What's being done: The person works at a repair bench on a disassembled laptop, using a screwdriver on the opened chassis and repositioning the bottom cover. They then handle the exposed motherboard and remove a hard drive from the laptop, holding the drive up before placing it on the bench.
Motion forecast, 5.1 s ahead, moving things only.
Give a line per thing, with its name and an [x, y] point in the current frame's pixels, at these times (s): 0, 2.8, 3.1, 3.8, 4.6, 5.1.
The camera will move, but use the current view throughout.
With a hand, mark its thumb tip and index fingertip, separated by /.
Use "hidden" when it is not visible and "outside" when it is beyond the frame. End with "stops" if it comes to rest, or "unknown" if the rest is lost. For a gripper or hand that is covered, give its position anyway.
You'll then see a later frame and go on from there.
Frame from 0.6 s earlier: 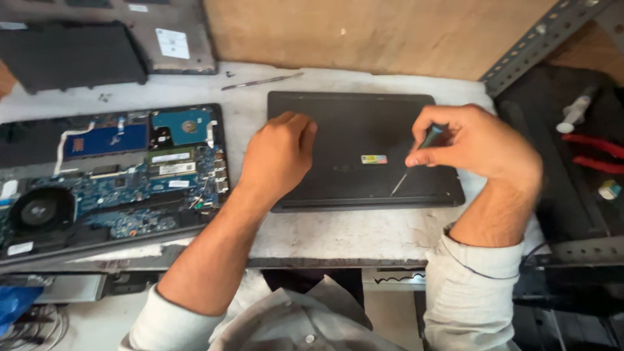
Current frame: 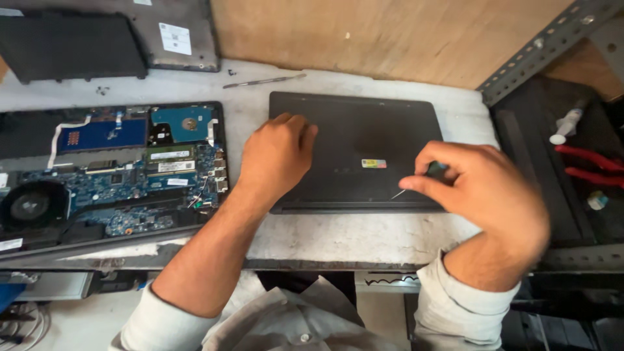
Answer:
green and black precision screwdriver: [423, 177] [438, 183] [480, 137] [451, 75] [521, 70] outside
dark grey laptop: [359, 153] [359, 153] [359, 153] [367, 159] [379, 149] [390, 155]
dark grey laptop bottom cover with yellow sticker: [359, 150] [359, 150] [359, 150] [368, 156] [379, 146] [389, 155]
right hand: [409, 182]/[421, 170] [441, 186]/[452, 150] [485, 136]/[515, 111] [447, 102]/[441, 89] [490, 101]/[498, 81] outside

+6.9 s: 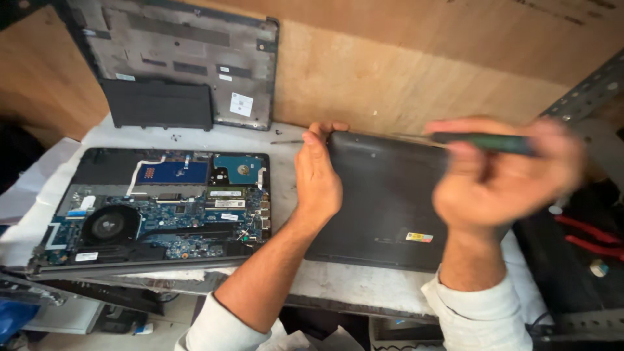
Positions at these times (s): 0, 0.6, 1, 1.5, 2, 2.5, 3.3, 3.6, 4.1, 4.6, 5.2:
green and black precision screwdriver: [466, 139] outside outside [573, 216] [562, 214] [510, 190] hidden hidden hidden hidden hidden
dark grey laptop: [395, 203] [428, 213] [427, 215] [426, 216] [426, 215] [414, 213] [405, 224] [402, 233] [400, 231] [398, 233] [395, 232]
dark grey laptop bottom cover with yellow sticker: [395, 203] [428, 213] [427, 215] [426, 216] [426, 215] [414, 212] [405, 222] [402, 229] [400, 228] stops
left hand: [306, 135]/[343, 130] [319, 135]/[349, 139] [324, 139]/[351, 144] [324, 138]/[350, 143] [325, 138]/[348, 141] [369, 146]/[357, 131] [364, 167]/[348, 157] [362, 178]/[340, 169] [406, 184]/[388, 173] [402, 182]/[385, 174] [426, 184]/[407, 174]
right hand: [460, 142]/[526, 121] outside outside [599, 230]/outside [571, 223]/outside [512, 194]/[517, 180] [456, 180]/[458, 177] [448, 191]/[451, 183] [445, 197]/[450, 185] [444, 195]/[448, 189] [453, 193]/[457, 188]

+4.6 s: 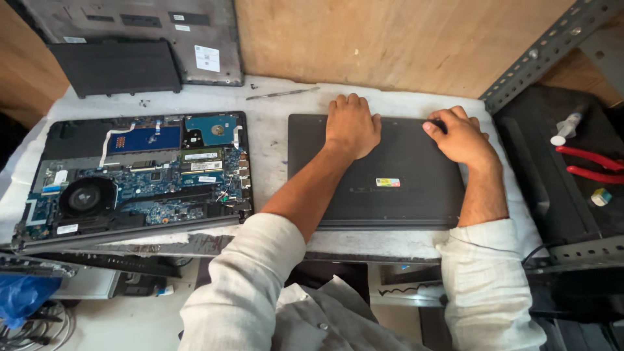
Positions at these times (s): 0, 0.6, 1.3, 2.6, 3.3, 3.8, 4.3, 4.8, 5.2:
dark grey laptop: [376, 173] [373, 173] [382, 174] [391, 168] stops
dark grey laptop bottom cover with yellow sticker: [376, 170] [374, 170] [382, 171] [391, 165] stops
left hand: [377, 117]/[360, 111] [404, 118]/[384, 109] [321, 108]/[301, 109] [324, 93]/[309, 96] [324, 96]/[318, 98] [331, 97]/[325, 99] [349, 86]/[336, 93] [348, 88]/[336, 95] [360, 104]/[343, 98]
right hand: [425, 128]/[431, 122] [436, 125]/[442, 120] [442, 126]/[449, 122] [443, 133]/[458, 133] [444, 135]/[463, 129] [448, 134]/[466, 127] [447, 132]/[460, 126] [451, 131]/[466, 123] [453, 137]/[461, 124]

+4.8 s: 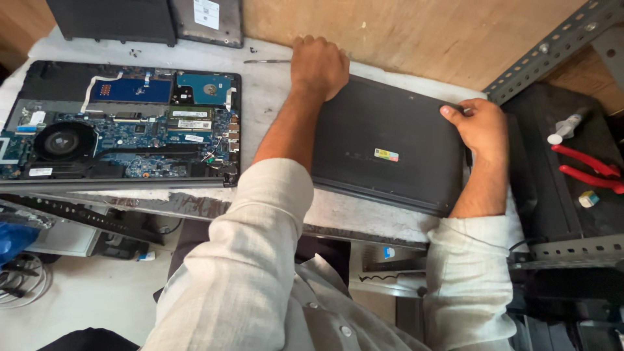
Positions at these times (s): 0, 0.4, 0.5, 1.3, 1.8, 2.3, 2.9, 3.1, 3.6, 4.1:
left hand: [342, 53]/[330, 61] [354, 72]/[337, 65] [375, 84]/[359, 76] [404, 89]/[391, 86] [330, 56]/[322, 64] [317, 63]/[311, 67] [316, 59]/[304, 59] [320, 55]/[305, 56] [325, 58]/[319, 59] [358, 66]/[344, 63]

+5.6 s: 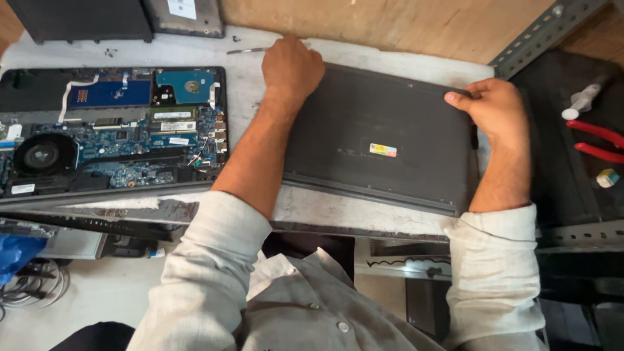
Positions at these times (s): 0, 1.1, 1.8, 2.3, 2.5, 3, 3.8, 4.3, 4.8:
dark grey laptop: [376, 137] [367, 148] [367, 148] [367, 148] [367, 148] [367, 148] [367, 139] [353, 128] [353, 123]
dark grey laptop bottom cover with yellow sticker: [376, 134] [382, 133] [416, 69] [429, 51] [425, 37] [419, 21] [395, 8] stops
left hand: [312, 49]/[297, 53] [314, 60]/[298, 67] [267, 27]/outside [288, 4]/[295, 42] [300, 2]/[302, 28] [327, 45]/[309, 29] [299, 189]/[258, 132] [295, 180]/[259, 128] [290, 177]/[259, 132]
right hand: [448, 98]/[465, 92] [469, 89]/[467, 73] [496, 68]/[478, 65] [555, 53]/[482, 52] [565, 61]/[517, 64] [507, 54]/[509, 36] [459, 79]/[461, 106] [463, 60]/[444, 76] [461, 67]/[446, 83]

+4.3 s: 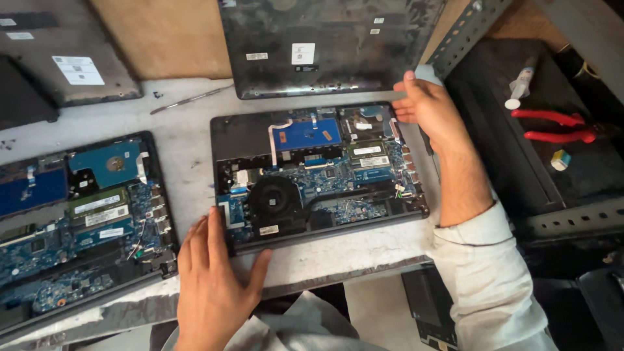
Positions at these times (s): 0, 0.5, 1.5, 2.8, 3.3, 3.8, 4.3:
right hand: [411, 76]/[396, 92] [411, 83]/[400, 98] [401, 117]/[396, 113] [412, 142]/[401, 143] [405, 140]/[400, 146] [408, 137]/[403, 143] [405, 135]/[399, 142]

